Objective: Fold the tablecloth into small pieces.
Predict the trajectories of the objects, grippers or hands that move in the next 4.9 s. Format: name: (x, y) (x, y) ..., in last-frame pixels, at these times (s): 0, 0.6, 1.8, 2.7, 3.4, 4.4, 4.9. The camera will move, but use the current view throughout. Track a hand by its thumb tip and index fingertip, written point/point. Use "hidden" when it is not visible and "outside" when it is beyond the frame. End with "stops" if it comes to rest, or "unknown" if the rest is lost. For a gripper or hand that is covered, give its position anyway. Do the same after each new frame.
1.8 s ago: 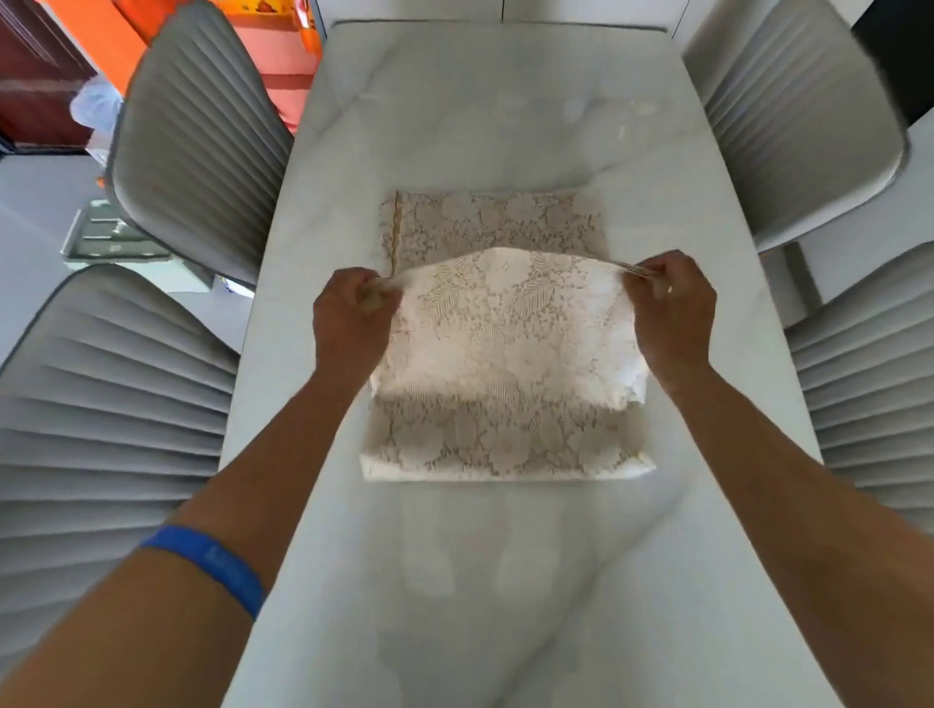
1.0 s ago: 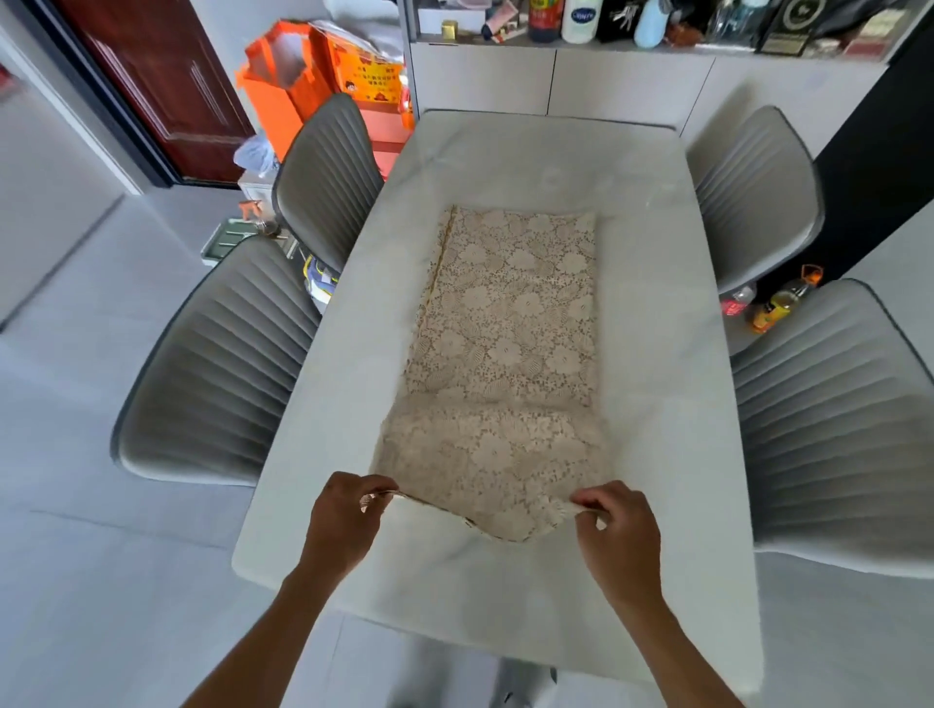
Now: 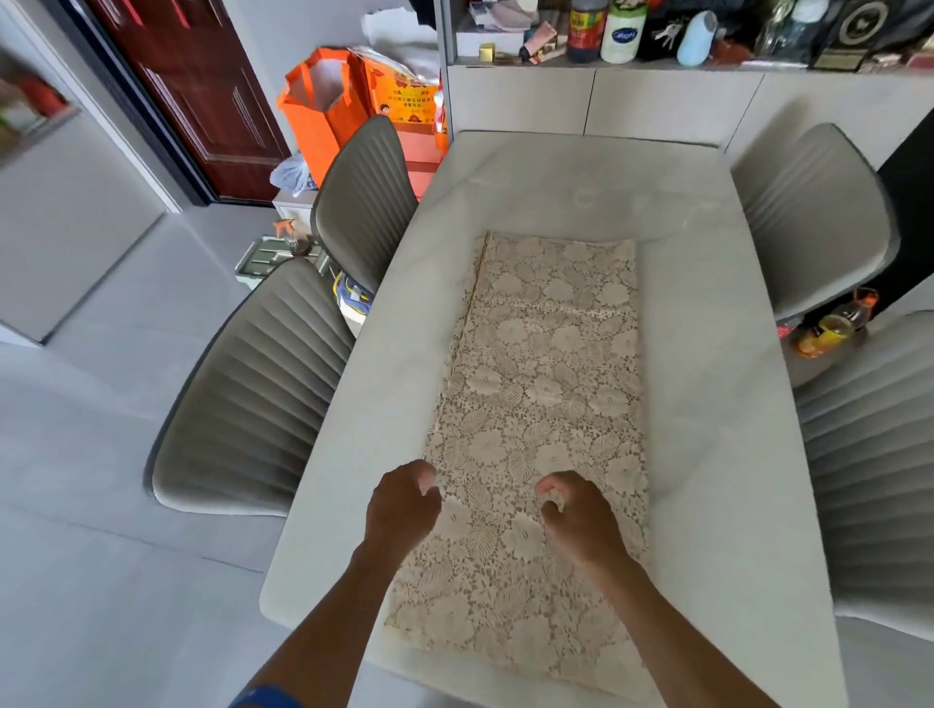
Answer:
beige lace tablecloth: (537, 445) (536, 390) (531, 384) (534, 422) (533, 450) (530, 414) (528, 382)
left hand: (430, 486)/(435, 474) (455, 335)/(461, 328) (463, 315)/(460, 317) (446, 541)/(438, 503) (403, 599)/(401, 591) (380, 523)/(407, 506) (431, 424)/(431, 433)
right hand: (546, 503)/(534, 491) (525, 384)/(522, 359) (531, 376)/(533, 356) (573, 572)/(587, 530) (633, 641)/(645, 632) (675, 582)/(634, 533) (595, 460)/(609, 458)

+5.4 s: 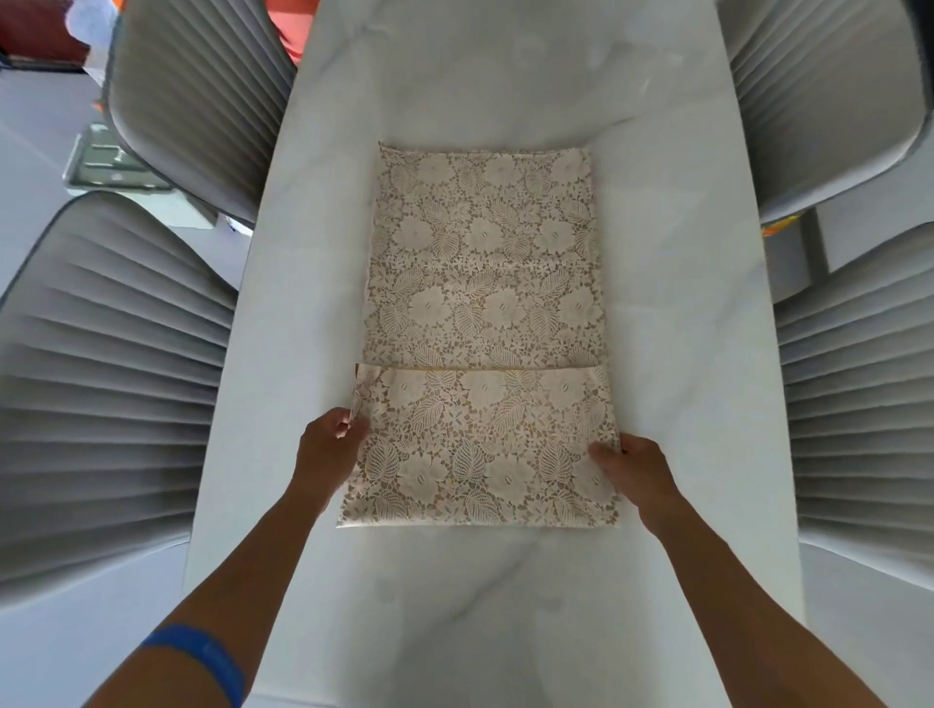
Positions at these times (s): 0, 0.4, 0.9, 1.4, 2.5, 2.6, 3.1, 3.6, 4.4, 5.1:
beige lace tablecloth: (485, 339) (488, 339) (489, 347) (481, 344) (505, 526) (502, 506) (492, 434) (509, 444) (518, 456) (524, 459)
left hand: (367, 417)/(361, 433) (368, 473)/(351, 470) (376, 509)/(373, 476) (396, 477)/(383, 432) (370, 639)/(362, 659) (373, 571)/(362, 597) (364, 463)/(350, 439) (382, 527)/(377, 515) (390, 565)/(375, 566) (346, 486)/(363, 492)
right hand: (591, 446)/(591, 456) (595, 465)/(603, 474) (590, 497)/(602, 462) (556, 499)/(575, 447) (633, 655)/(651, 667) (633, 589)/(642, 598) (596, 475)/(605, 459) (631, 503)/(636, 516) (634, 545)/(647, 555) (711, 484)/(697, 484)

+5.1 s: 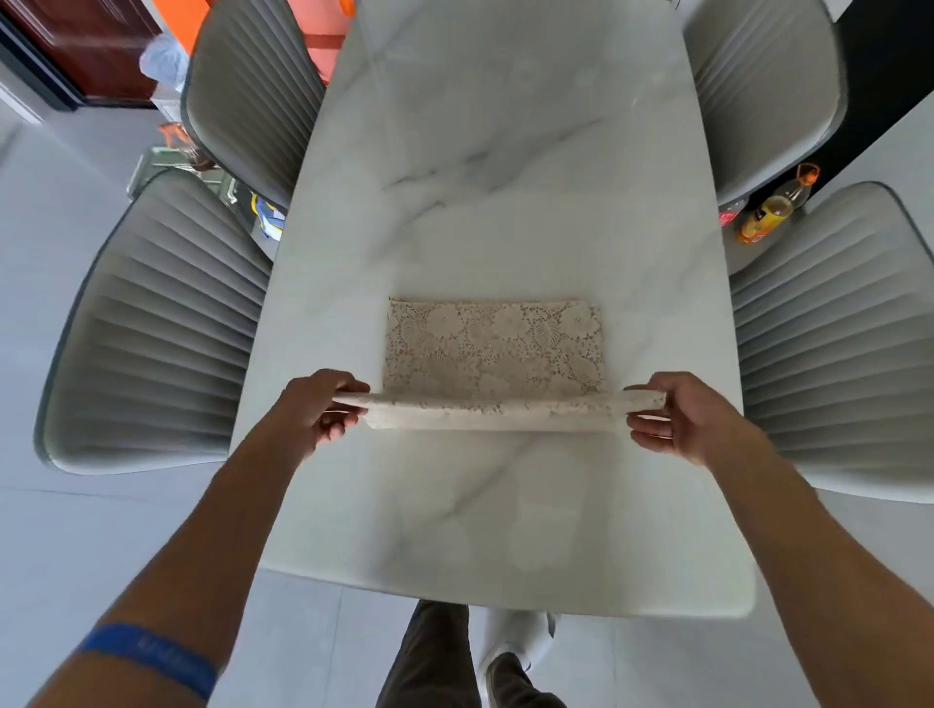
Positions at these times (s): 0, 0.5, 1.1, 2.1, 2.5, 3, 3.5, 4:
beige lace tablecloth: (495, 371) (488, 351) (489, 347) (558, 293) (522, 394) (515, 388) (515, 449) (514, 446)
left hand: (352, 381)/(366, 388) (460, 385)/(464, 356) (473, 394)/(467, 356) (509, 374)/(519, 343) (465, 481)/(469, 454) (464, 459)/(458, 461) (447, 534)/(477, 489) (459, 579)/(474, 498)
right hand: (644, 386)/(633, 387) (557, 374)/(564, 351) (568, 353)/(570, 341) (628, 401)/(612, 389) (558, 510)/(545, 494) (557, 479)/(559, 450) (593, 548)/(564, 509) (570, 544)/(548, 508)

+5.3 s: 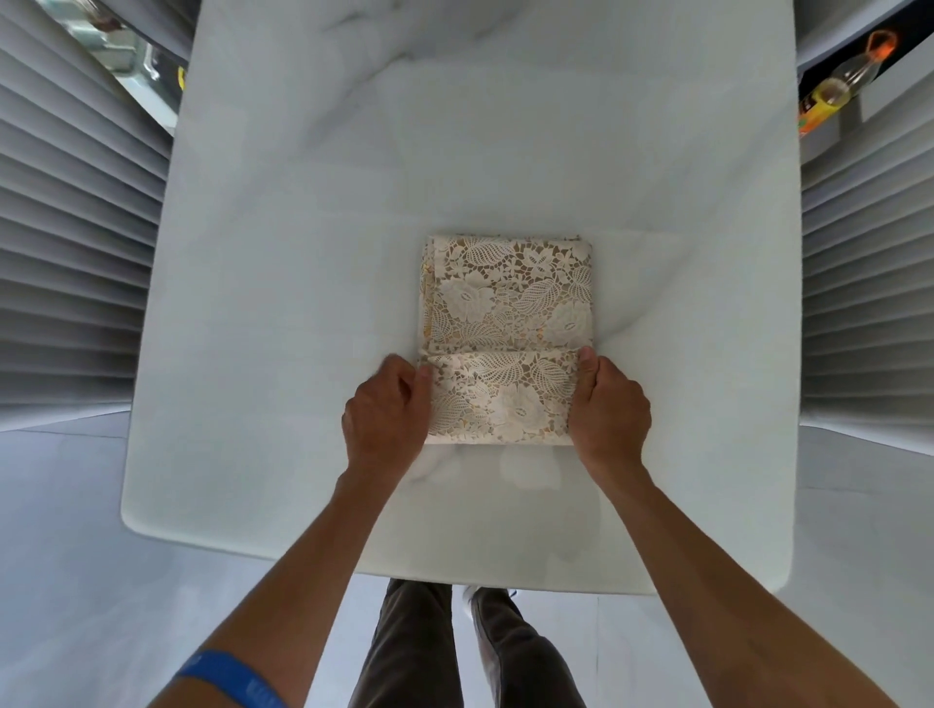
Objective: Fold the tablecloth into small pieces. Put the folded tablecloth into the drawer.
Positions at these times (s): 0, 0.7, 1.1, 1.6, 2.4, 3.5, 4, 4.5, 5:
beige lace tablecloth: (506, 342) (503, 336) (509, 354) (511, 312) (501, 299) (410, 567) outside hidden hidden
left hand: (418, 363)/(409, 386) (462, 372)/(478, 334) (424, 469)/(449, 373) (444, 313)/(443, 323) (436, 275)/(419, 314) (345, 607)/(280, 477) outside unknown
right hand: (593, 349)/(586, 381) (555, 436)/(546, 358) (581, 418)/(566, 386) (573, 296)/(592, 287) (481, 288)/(496, 244) (307, 467)/(338, 379) outside unknown

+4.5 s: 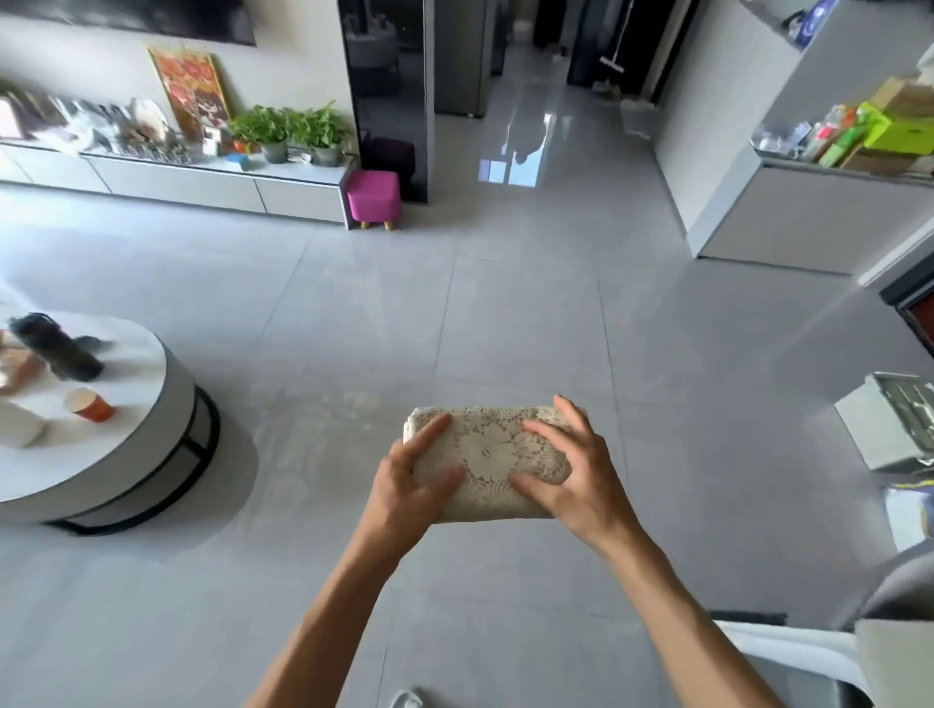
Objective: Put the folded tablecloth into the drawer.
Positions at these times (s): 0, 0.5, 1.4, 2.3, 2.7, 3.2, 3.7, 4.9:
beige lace tablecloth: (489, 463) (309, 286) (258, 110) (237, 126) (264, 196) (264, 208) (262, 191) (296, 214)
gray cabinet drawer: (301, 200) (301, 200) (301, 200) (301, 200) (301, 200) (306, 200) (295, 197) (288, 215)
left hand: (449, 458)/(440, 406) (288, 291)/(275, 254) (243, 105)/(237, 90) (228, 129)/(229, 121) (257, 197)/(262, 190) (259, 206)/(265, 197) (256, 187)/(263, 178) (279, 215)/(288, 204)
right hand: (496, 469)/(505, 416) (319, 295)/(329, 268) (268, 117)/(274, 107) (242, 131)/(250, 129) (288, 200)/(294, 202) (304, 217)/(305, 213) (287, 216)/(283, 220) (308, 218)/(311, 217)

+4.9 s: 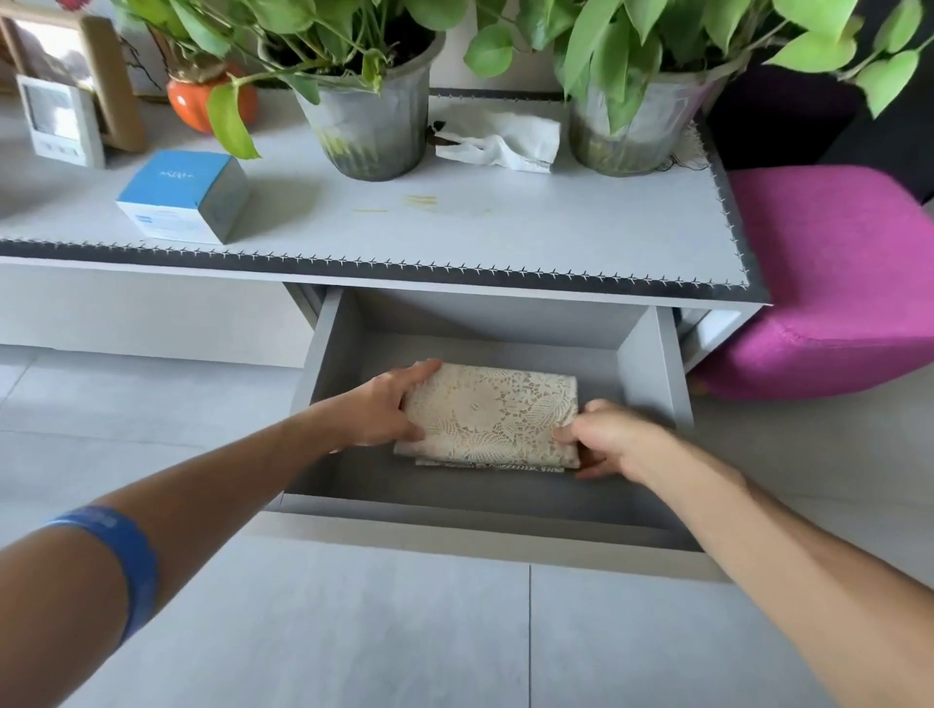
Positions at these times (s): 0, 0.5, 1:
gray cabinet drawer: (489, 482) (489, 482) (507, 406)
left hand: (417, 438)/(439, 363) (431, 499)/(455, 425) (388, 520)/(454, 479)
right hand: (550, 437)/(560, 427) (505, 528)/(499, 460) (546, 503)/(494, 464)

